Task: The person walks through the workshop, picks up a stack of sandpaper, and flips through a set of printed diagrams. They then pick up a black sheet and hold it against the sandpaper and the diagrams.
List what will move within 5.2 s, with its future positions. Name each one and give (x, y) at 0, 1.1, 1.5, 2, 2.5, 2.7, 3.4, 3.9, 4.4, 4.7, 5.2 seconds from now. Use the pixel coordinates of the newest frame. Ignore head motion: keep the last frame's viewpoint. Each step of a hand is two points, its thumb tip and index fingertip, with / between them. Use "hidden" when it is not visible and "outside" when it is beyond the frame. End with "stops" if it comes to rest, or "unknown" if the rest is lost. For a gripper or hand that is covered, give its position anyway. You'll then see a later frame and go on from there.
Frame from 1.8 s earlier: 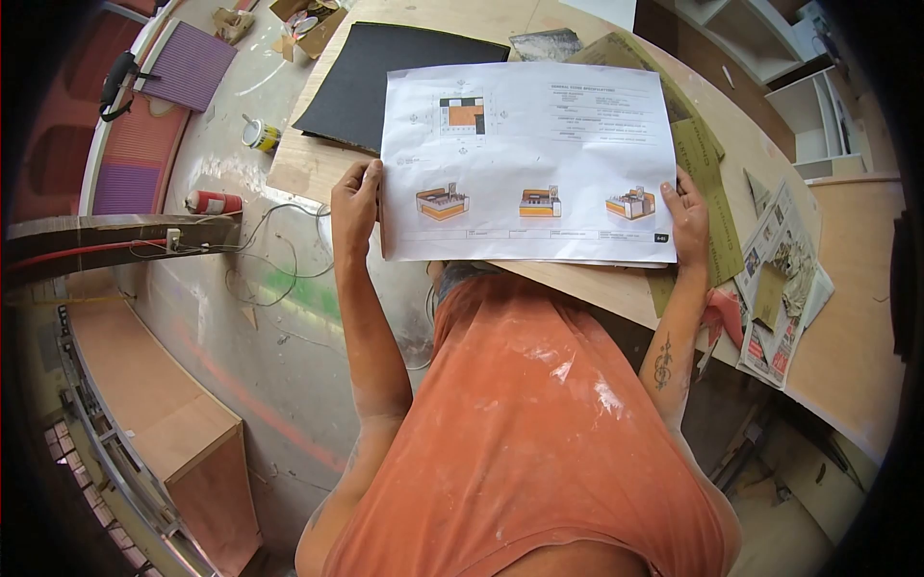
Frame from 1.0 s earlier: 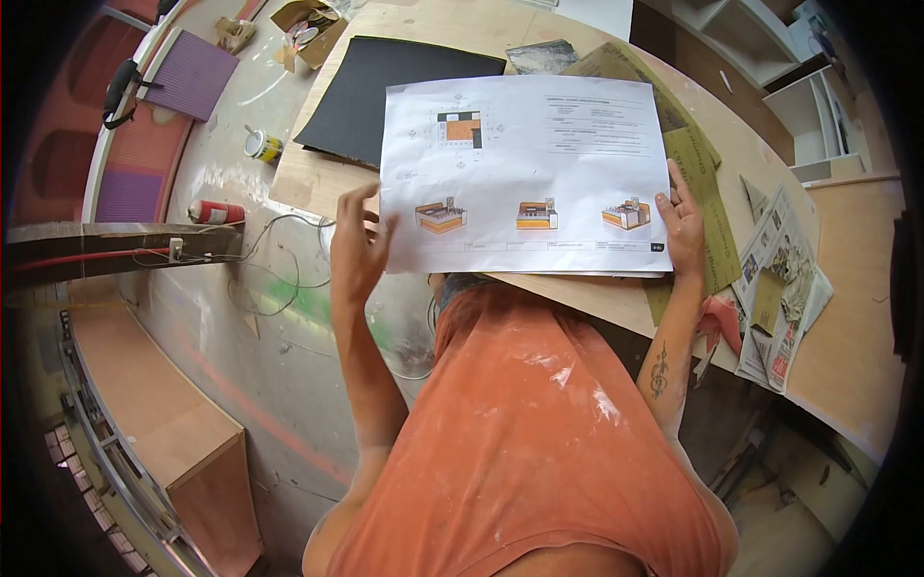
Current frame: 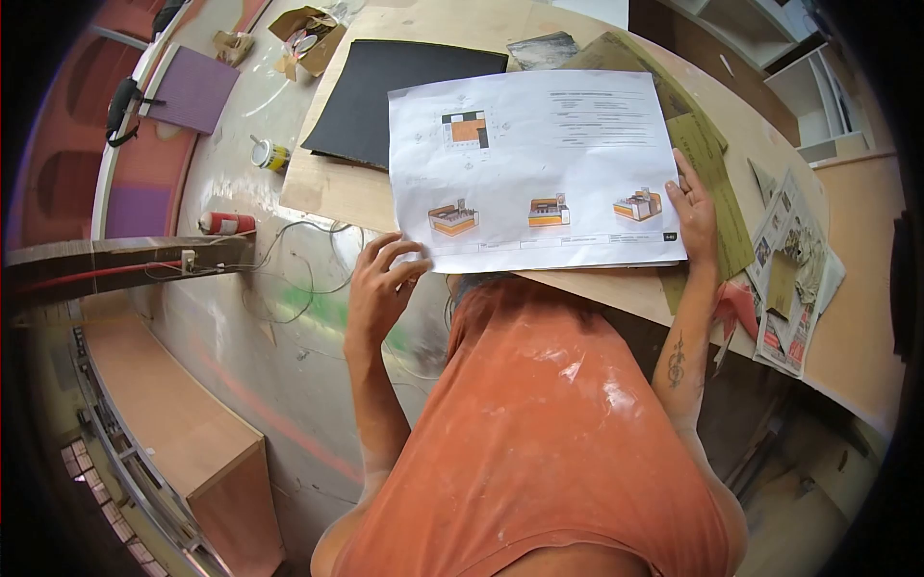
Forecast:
left hand: (418, 272)/(426, 262) (402, 245)/(412, 237) (405, 243)/(403, 236) (399, 234)/(402, 228) (398, 233)/(401, 227) (398, 234)/(401, 228) (398, 234)/(395, 226) (395, 235)/(389, 226) (393, 229)/(394, 223) (393, 226)/(393, 221) (392, 221)/(394, 217)
right hand: (669, 183)/(676, 151) (685, 224)/(696, 211) (690, 230)/(694, 223) (696, 231)/(700, 226) stops

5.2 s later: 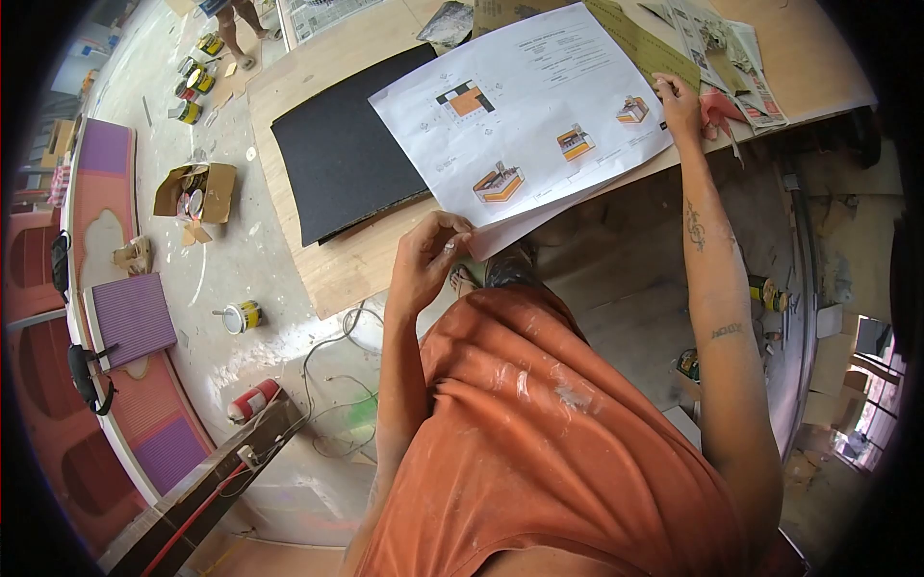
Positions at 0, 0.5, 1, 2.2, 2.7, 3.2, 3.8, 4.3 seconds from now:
stapled white printed diagram sheets: (523, 117) (523, 116) (523, 117) (552, 110) (583, 126) stops
left hand: (466, 237)/(465, 233) (461, 232)/(460, 228) (462, 232)/(460, 227) (456, 228)/(451, 225) (555, 247)/(553, 245) (782, 266)/(780, 259) (837, 193)/(835, 188) (819, 147)/(817, 144)
right hand: (659, 79)/(655, 75) (661, 79)/(655, 75) (661, 79)/(656, 75) (664, 84)/(660, 80) (704, 142)/(696, 134) (748, 228)/(745, 220) (773, 215)/(767, 217) (779, 115)/(774, 117)

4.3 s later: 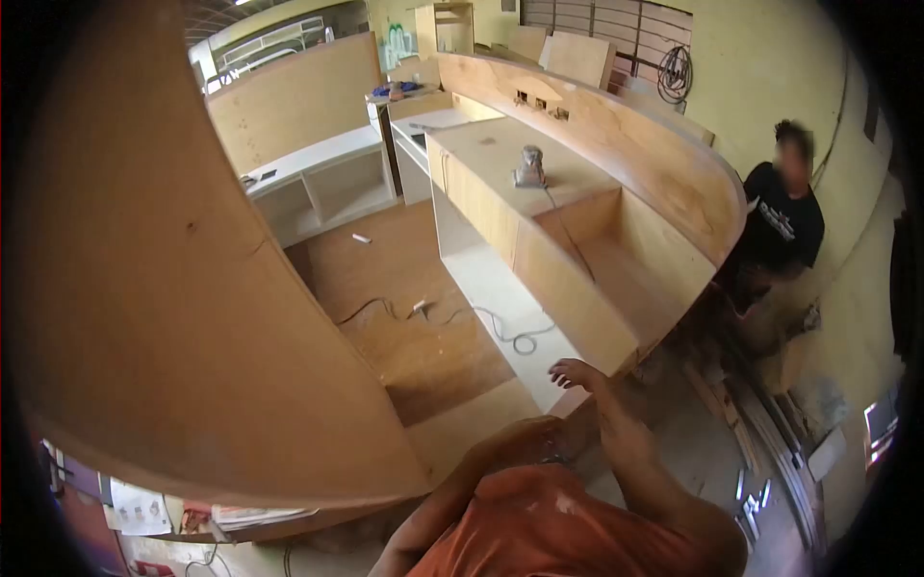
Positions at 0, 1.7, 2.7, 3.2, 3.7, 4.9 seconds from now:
left hand: (555, 454)/(564, 442) (352, 323)/(358, 323) (357, 228)/(362, 233) (389, 210)/(391, 218) (391, 245)/(393, 253) (571, 261)/(589, 258)
right hand: (552, 375)/(549, 381) (428, 114)/(428, 121) (455, 122)/(459, 123) (380, 114)/(380, 114) (374, 154)/(372, 154) (343, 363)/(348, 366)

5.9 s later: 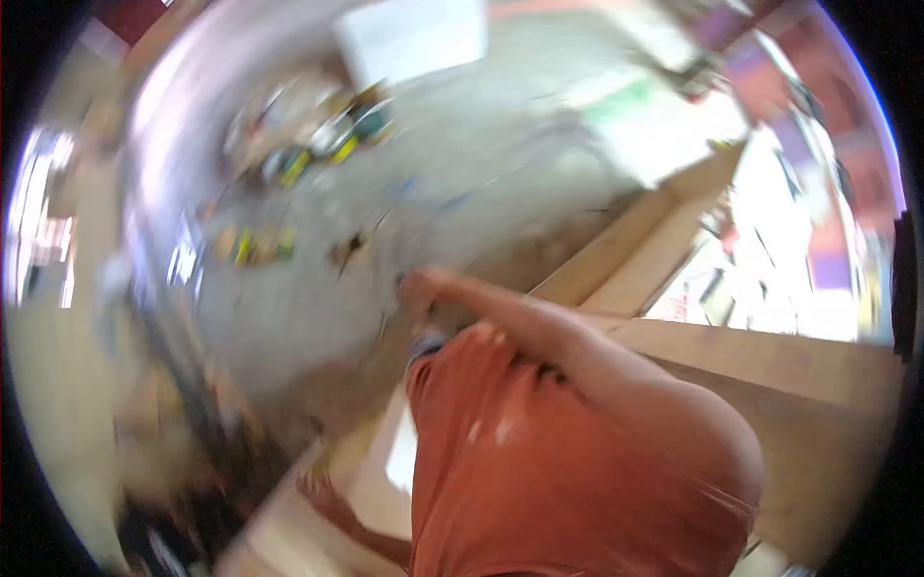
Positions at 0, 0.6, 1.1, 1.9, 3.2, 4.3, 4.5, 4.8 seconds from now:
left hand: (323, 476)/(306, 472) (470, 84)/(477, 75) (658, 133)/(658, 137) (761, 135)/(769, 141) (832, 178)/(833, 185) (825, 173)/(825, 180) stops
right hand: (414, 301)/(408, 297) (559, 206)/(553, 208) (684, 122)/(678, 124) (756, 166)/(758, 170) (746, 167)/(755, 178) stops

